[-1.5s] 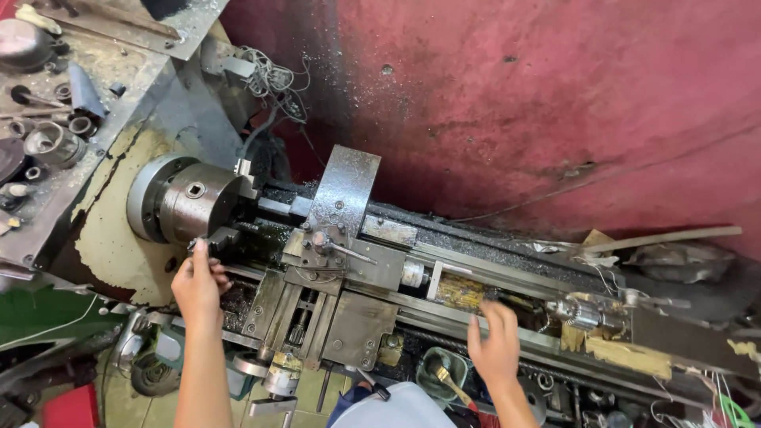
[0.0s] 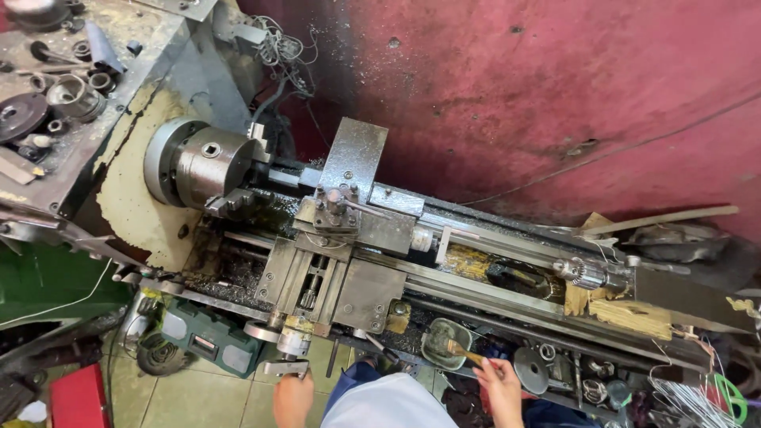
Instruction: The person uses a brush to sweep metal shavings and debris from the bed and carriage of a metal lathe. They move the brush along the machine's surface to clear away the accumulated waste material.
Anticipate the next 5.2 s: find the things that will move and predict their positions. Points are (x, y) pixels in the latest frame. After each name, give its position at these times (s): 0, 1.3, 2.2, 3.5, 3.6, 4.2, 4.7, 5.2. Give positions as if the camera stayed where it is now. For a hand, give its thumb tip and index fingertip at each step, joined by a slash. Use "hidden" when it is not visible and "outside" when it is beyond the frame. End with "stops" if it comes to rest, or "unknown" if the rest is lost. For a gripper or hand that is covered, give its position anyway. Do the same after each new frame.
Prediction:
wooden paintbrush with red-tipped handle: (468, 354) (474, 363) (479, 364) (492, 361) (490, 362) (484, 361) stops
left hand: (307, 372)/(303, 385) (302, 369)/(294, 378) (295, 367)/(286, 379) (289, 370)/(291, 373) (273, 358)/(269, 379) (278, 379)/(270, 392) (312, 381)/(307, 393) (270, 379)/(266, 388)
right hand: (485, 359)/(486, 362) (491, 371)/(494, 374) (496, 373)/(497, 375) (509, 369)/(511, 373) (509, 369)/(510, 374) (498, 368)/(499, 372) stops

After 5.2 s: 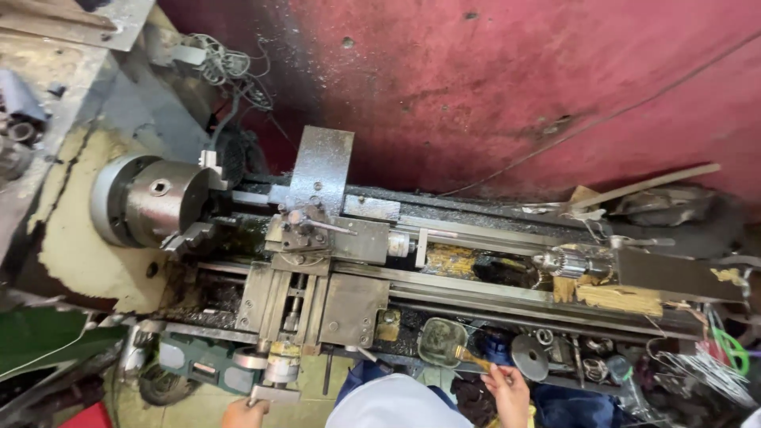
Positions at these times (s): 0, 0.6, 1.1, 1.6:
wooden paintbrush with red-tipped handle: (476, 360) (465, 362) (465, 353) (449, 320)
left hand: (266, 404)/(263, 414) (269, 396)/(271, 396) (306, 397)/(303, 412) (279, 402)/(278, 414)
right hand: (491, 363)/(493, 368) (477, 359)/(479, 360) (481, 357)/(484, 358) (471, 325)/(467, 318)

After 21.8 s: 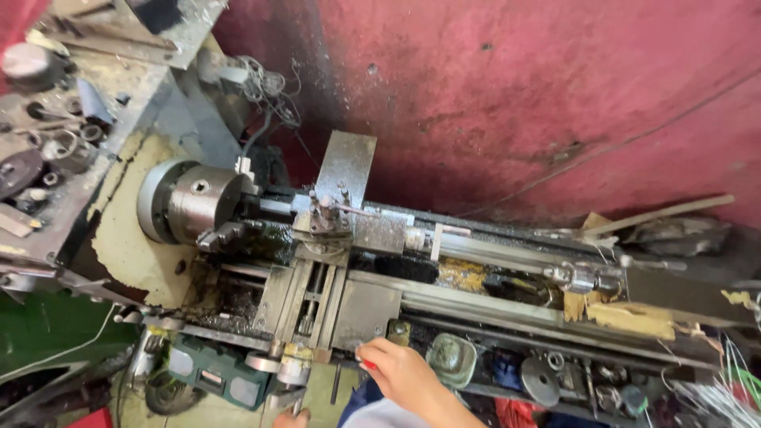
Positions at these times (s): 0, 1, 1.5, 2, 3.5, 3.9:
wooden paintbrush with red-tipped handle: (367, 363) (484, 385) (467, 378) (488, 361) (457, 341) (489, 382)
right hand: (363, 363)/(358, 356) (494, 384)/(497, 382) (476, 386)/(478, 382) (519, 373)/(507, 367) (473, 343)/(468, 341) (517, 382)/(506, 385)

